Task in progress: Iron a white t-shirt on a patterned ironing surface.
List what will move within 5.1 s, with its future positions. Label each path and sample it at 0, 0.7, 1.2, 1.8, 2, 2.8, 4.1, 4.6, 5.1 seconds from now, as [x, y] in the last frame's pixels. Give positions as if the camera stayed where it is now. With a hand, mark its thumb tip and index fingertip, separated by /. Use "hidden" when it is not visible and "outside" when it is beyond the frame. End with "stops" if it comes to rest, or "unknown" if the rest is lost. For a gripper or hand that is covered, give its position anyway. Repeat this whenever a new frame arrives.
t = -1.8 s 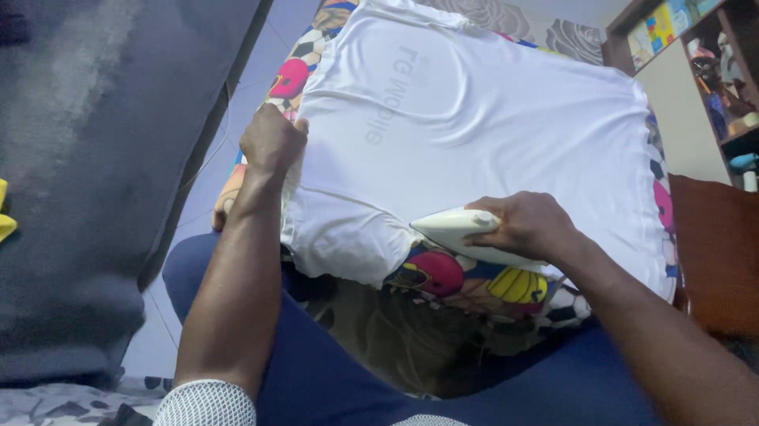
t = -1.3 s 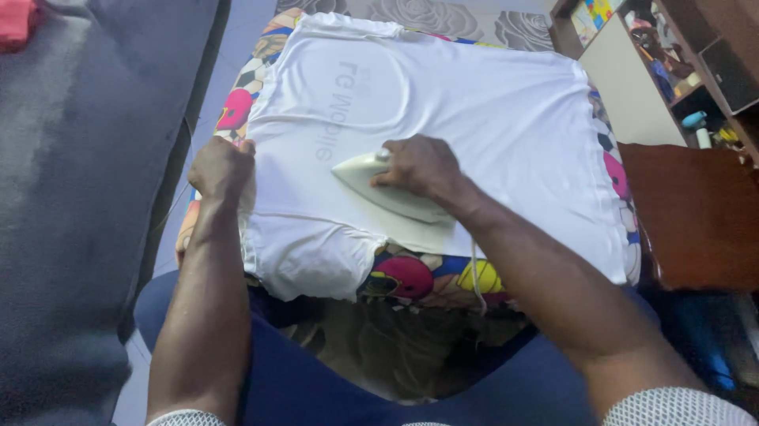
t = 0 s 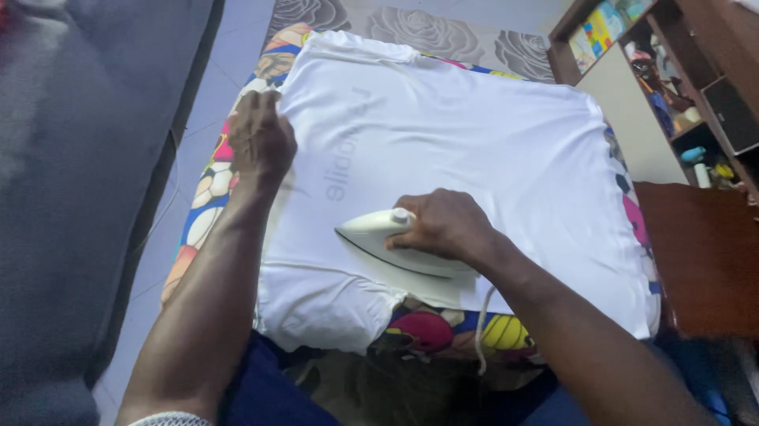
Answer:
white electric iron: [403, 245] [411, 191] [558, 190] [421, 193] [511, 197] [444, 213] [584, 291] [489, 247] [605, 281]
left hand: [289, 123]/[280, 98] [353, 140]/[350, 125] [388, 194]/[375, 149] [376, 164]/[372, 139] [380, 183]/[368, 145] [380, 189]/[366, 156] [354, 189]/[347, 160] [374, 190]/[358, 158] [369, 191]/[353, 159]
right hand: [386, 241]/[400, 213] [394, 164]/[402, 165] [550, 154]/[560, 158] [410, 151]/[420, 153] [508, 158]/[509, 166] [439, 171]/[444, 174] [589, 251]/[586, 238] [487, 216]/[502, 187] [617, 250]/[610, 245]

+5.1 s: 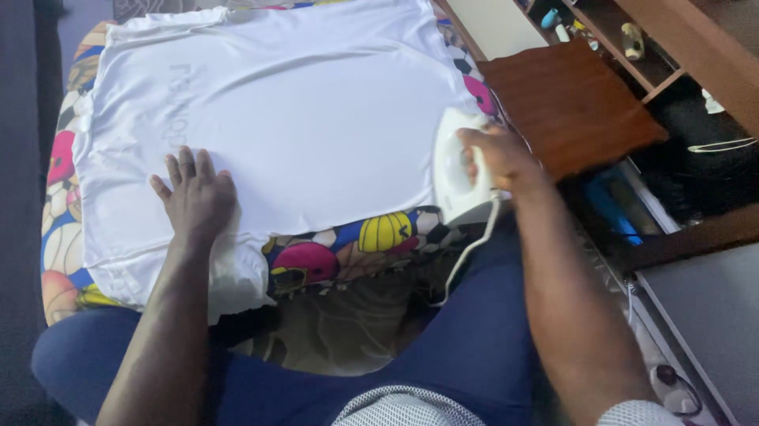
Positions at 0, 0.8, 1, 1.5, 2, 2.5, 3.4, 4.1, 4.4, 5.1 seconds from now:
white electric iron: [465, 166] [455, 141] [402, 172] [325, 184] [299, 152] [229, 211] [174, 190] [159, 207] [189, 244] [155, 292]
white t-shirt: [279, 124] [279, 124] [307, 145] [293, 124] [278, 117] [291, 133] [283, 130] [266, 147] [270, 152] [255, 152]
left hand: [227, 173]/[200, 149] [178, 191]/[140, 173] [105, 215]/[76, 228] [115, 112]/[103, 113] [138, 165]/[135, 182] [140, 165]/[139, 169] [121, 175]/[125, 181] [122, 217]/[104, 220] [130, 242]/[124, 244] [71, 263]/[68, 262]
right hand: [456, 133]/[460, 132] [434, 116]/[438, 112] [378, 156]/[374, 130] [295, 178]/[314, 166] [265, 140]/[298, 136] [190, 205]/[208, 170] [129, 180]/[150, 151] [110, 199]/[131, 169] [134, 247]/[149, 218] [127, 303]/[115, 267]

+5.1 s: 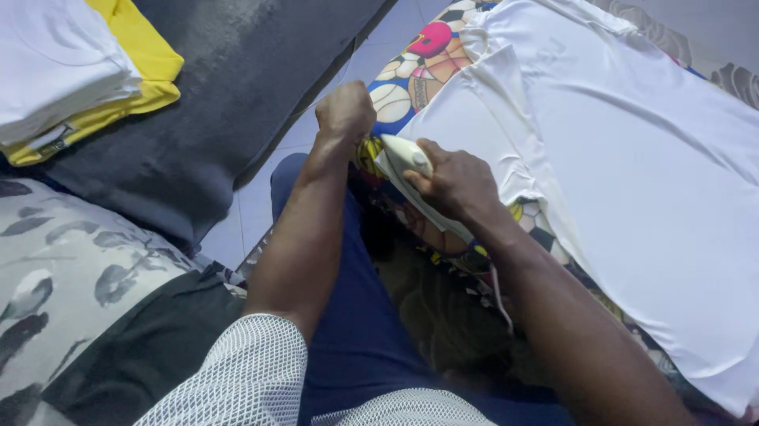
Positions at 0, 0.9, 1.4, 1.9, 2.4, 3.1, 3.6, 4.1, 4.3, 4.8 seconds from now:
white electric iron: [421, 183] [490, 135] [497, 142] [454, 181] [449, 190] [439, 167] [396, 172] [472, 130] [478, 131] [496, 139]
left hand: [368, 103]/[363, 100] [396, 151]/[376, 145] [389, 152]/[372, 150] [385, 151]/[371, 149] [396, 149]/[374, 149] [381, 149]/[370, 143] [372, 86]/[359, 88] [443, 112]/[439, 129] [438, 118]/[440, 133] [428, 106]/[434, 126]
right hand: [405, 174]/[416, 142] [472, 105]/[487, 105] [481, 116]/[500, 108] [444, 162]/[467, 139] [434, 162]/[453, 139] [421, 139]/[429, 128] [387, 174]/[404, 136] [459, 96]/[482, 91] [463, 97]/[483, 90] [478, 101]/[497, 113]

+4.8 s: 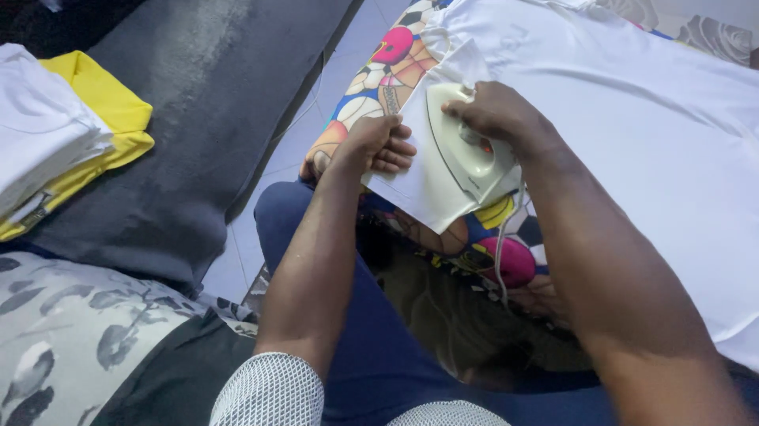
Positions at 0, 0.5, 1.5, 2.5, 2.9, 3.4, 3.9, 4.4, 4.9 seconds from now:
white electric iron: [468, 142] [430, 174] [431, 212] [602, 244] [714, 316] [589, 270] [563, 263] [447, 153] [570, 254]
white t-shirt: [611, 148] [611, 148] [634, 167] [616, 170] [569, 161] [602, 174] [595, 166] [587, 165] [583, 160]
left hand: [397, 117]/[407, 136] [360, 82]/[374, 105] [385, 83]/[381, 93] [350, 123]/[333, 124] [354, 112]/[332, 115] [375, 106]/[361, 113] [390, 90]/[369, 100] [397, 83]/[385, 83] [396, 87]/[384, 89]
right hand: [443, 108]/[465, 115] [406, 143]/[431, 130] [405, 185]/[428, 163] [593, 238]/[596, 206] [695, 312]/[697, 271] [569, 271]/[581, 235] [540, 256]/[558, 226] [421, 133]/[451, 130] [543, 230]/[564, 215]

